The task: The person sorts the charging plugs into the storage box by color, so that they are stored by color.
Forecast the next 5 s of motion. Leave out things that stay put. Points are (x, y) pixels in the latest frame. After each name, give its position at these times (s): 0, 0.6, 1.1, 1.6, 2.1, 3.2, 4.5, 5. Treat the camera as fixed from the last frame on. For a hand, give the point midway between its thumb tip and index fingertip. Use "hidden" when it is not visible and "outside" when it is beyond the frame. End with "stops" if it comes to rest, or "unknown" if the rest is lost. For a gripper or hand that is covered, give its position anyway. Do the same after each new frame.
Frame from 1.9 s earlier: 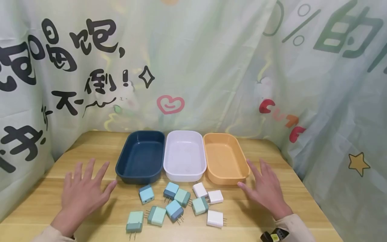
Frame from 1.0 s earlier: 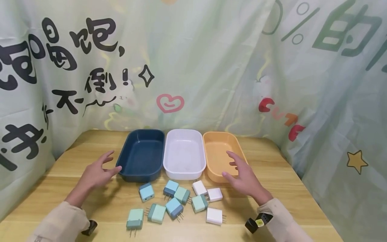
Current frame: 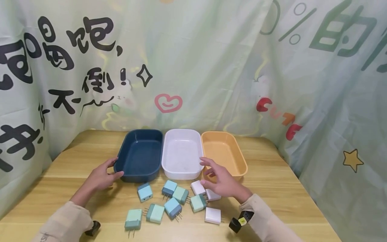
right hand: (203, 171) (193, 178) (186, 186) (178, 191) (171, 195) (160, 208) (154, 215) (153, 213)

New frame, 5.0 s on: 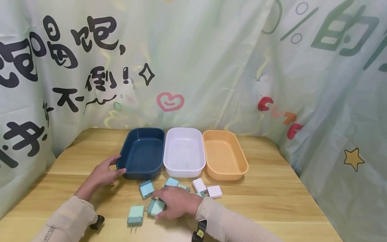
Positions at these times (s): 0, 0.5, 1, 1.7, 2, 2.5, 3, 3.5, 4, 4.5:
mint green charging plug: (156, 208) (155, 199) (156, 188) (156, 173) (155, 168) (154, 160) (151, 157) (149, 156) (147, 155) (145, 153)
right hand: (155, 210) (155, 201) (156, 189) (156, 175) (155, 170) (153, 162) (155, 159) (152, 157) (150, 156) (149, 155)

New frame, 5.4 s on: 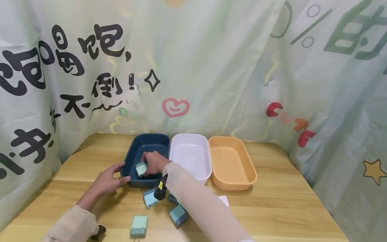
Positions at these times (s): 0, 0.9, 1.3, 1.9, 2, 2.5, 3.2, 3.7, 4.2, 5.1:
right hand: (146, 170) (144, 172) (145, 166) (151, 168) (152, 169) (154, 176) (156, 189) (155, 197) (155, 200) (148, 218)

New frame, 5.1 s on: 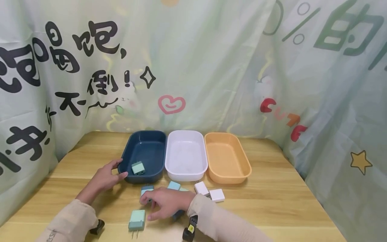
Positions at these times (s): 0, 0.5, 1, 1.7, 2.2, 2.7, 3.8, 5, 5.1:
mint green charging plug: (137, 220) (137, 220) (136, 220) (137, 218) (136, 214) (136, 208) (138, 185) (139, 165) (141, 163)
right hand: (145, 212) (143, 218) (139, 222) (136, 223) (136, 217) (136, 209) (138, 187) (141, 166) (142, 164)

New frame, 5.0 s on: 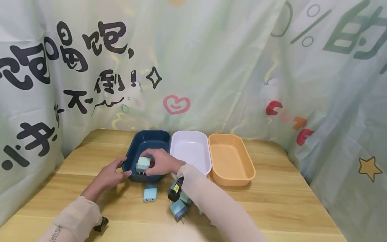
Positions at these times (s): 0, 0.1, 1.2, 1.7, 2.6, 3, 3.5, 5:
mint green charging plug: (143, 164) (145, 162) (148, 154) (149, 155) stops
right hand: (145, 165) (146, 163) (150, 154) (151, 155) (152, 153) (152, 153) (160, 160) (197, 191)

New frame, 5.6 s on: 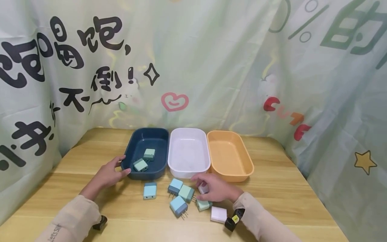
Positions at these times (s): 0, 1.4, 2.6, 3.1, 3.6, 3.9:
mint green charging plug: (186, 193) (186, 193) (189, 193) (189, 190) (188, 185) (185, 179)
right hand: (196, 191) (193, 194) (191, 196) (192, 193) (191, 187) (188, 182)

